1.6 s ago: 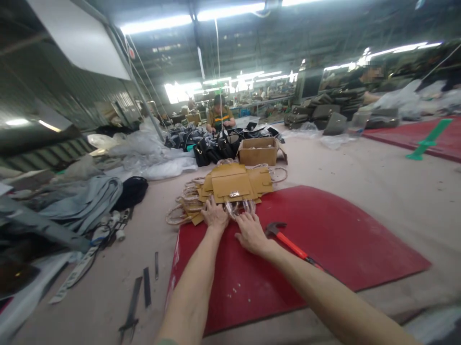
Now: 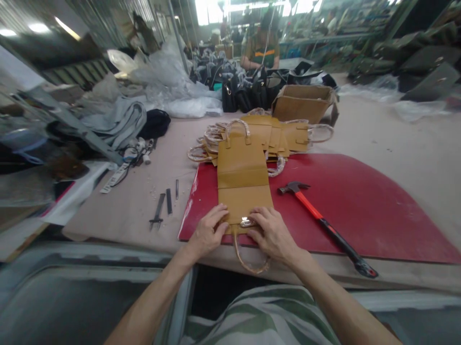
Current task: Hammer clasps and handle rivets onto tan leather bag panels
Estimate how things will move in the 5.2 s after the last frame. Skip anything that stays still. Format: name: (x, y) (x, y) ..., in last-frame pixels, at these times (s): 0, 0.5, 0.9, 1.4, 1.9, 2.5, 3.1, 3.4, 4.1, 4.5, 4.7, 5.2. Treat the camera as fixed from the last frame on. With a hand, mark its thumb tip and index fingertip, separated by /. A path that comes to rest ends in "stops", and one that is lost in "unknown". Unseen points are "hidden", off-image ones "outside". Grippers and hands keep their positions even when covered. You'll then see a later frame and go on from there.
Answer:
red and black claw hammer: (320, 218) (320, 218) (320, 218) (320, 218) (320, 218) (320, 218) (320, 218) (320, 218) (320, 218) (320, 218) (318, 217) (318, 193)
two-pronged metal punch: (158, 212) (157, 201) (160, 201) (160, 200) (190, 215) (200, 214) (210, 211) (215, 209) (219, 212) (224, 211) (224, 211) (227, 207)
left hand: (225, 222)/(231, 214) (161, 212)/(163, 209) (162, 205)/(156, 210) (166, 200)/(164, 202) (199, 219)/(200, 212) (209, 220)/(212, 213) (218, 218)/(222, 212) (222, 216)/(226, 214) (226, 217)/(228, 216) (227, 219)/(231, 216) stops
right hand: (250, 228)/(248, 219) (251, 227)/(247, 218) (252, 226)/(248, 216) (253, 227)/(249, 218) (251, 228)/(248, 217) (250, 227)/(248, 216) (250, 228)/(248, 216) (250, 228)/(248, 216) (251, 230)/(248, 218) (300, 212)/(301, 204) (314, 218)/(322, 222) (301, 194)/(306, 212)

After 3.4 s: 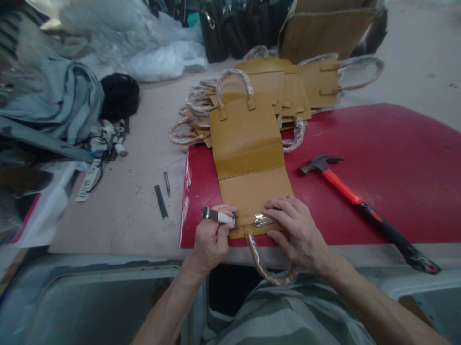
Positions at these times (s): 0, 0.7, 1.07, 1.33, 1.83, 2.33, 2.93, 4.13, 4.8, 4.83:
red and black claw hammer: (357, 200) (357, 200) (357, 200) (356, 200) (424, 201) (380, 198) (359, 197) (368, 214) stops
two-pronged metal punch: (219, 217) (226, 222) (233, 220) (232, 220) (234, 215) (235, 216) (235, 224) (274, 203) (283, 206) (282, 205)
left hand: (229, 221)/(234, 218) (234, 222)/(237, 220) (236, 224)/(242, 220) (237, 224)/(242, 220) (236, 223)/(243, 220) (236, 223)/(243, 220) (237, 224)/(242, 218) (277, 213)/(275, 207) (283, 213)/(282, 207) (283, 213)/(282, 207)
right hand: (267, 229)/(263, 213) (269, 232)/(264, 217) (338, 203)/(339, 191) (352, 204)/(363, 208) (397, 214)/(384, 233) unknown

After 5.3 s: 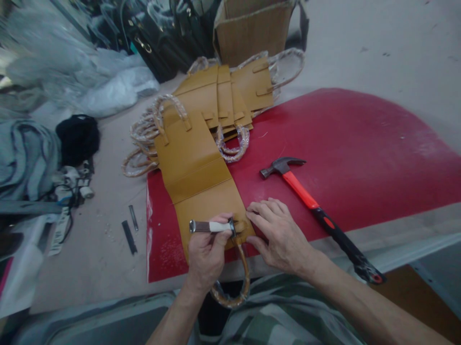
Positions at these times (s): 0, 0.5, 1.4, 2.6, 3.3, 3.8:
red and black claw hammer: (314, 207) (314, 207) (310, 211) (322, 274) (322, 203) (322, 203)
two-pronged metal punch: (212, 227) (221, 227) (226, 226) (235, 230) (232, 223) hidden
left hand: (227, 228)/(228, 223) (231, 228)/(235, 223) (236, 230)/(239, 223) (239, 229)/(248, 226) (237, 228)/(241, 223) unknown
right hand: (248, 236)/(244, 217) (248, 236)/(244, 218) (313, 217)/(308, 203) (334, 303)/(356, 314) (253, 235)/(245, 219) (246, 239)/(240, 223)

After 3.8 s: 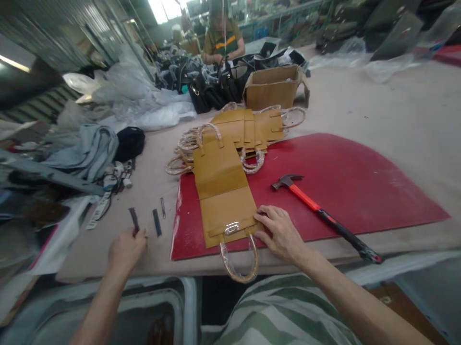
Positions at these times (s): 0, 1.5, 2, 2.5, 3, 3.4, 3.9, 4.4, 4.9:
flat dark metal chisel: (157, 222) (157, 222) (157, 222) (157, 220) (150, 220) (186, 217) (209, 228) (210, 229) (213, 230)
right hand: (257, 232)/(253, 218) (260, 228)/(247, 227) (247, 234)/(245, 222) stops

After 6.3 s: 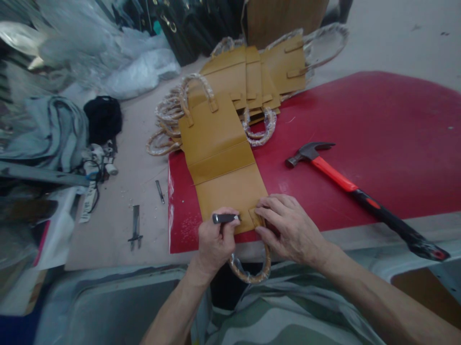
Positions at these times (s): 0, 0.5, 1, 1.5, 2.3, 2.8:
flat dark metal chisel: (225, 218) (196, 222) (213, 226) (215, 229) (218, 218) (223, 217)
left hand: (233, 219)/(237, 215) (208, 221)/(202, 216) (221, 225)/(218, 219) (224, 227)/(221, 222) (226, 220)/(228, 216) (228, 222)/(231, 217)
right hand: (258, 226)/(255, 216) (259, 225)/(255, 215) (258, 226)/(255, 216) (259, 227)/(255, 217) (260, 226)/(256, 216) (343, 190)/(351, 191)

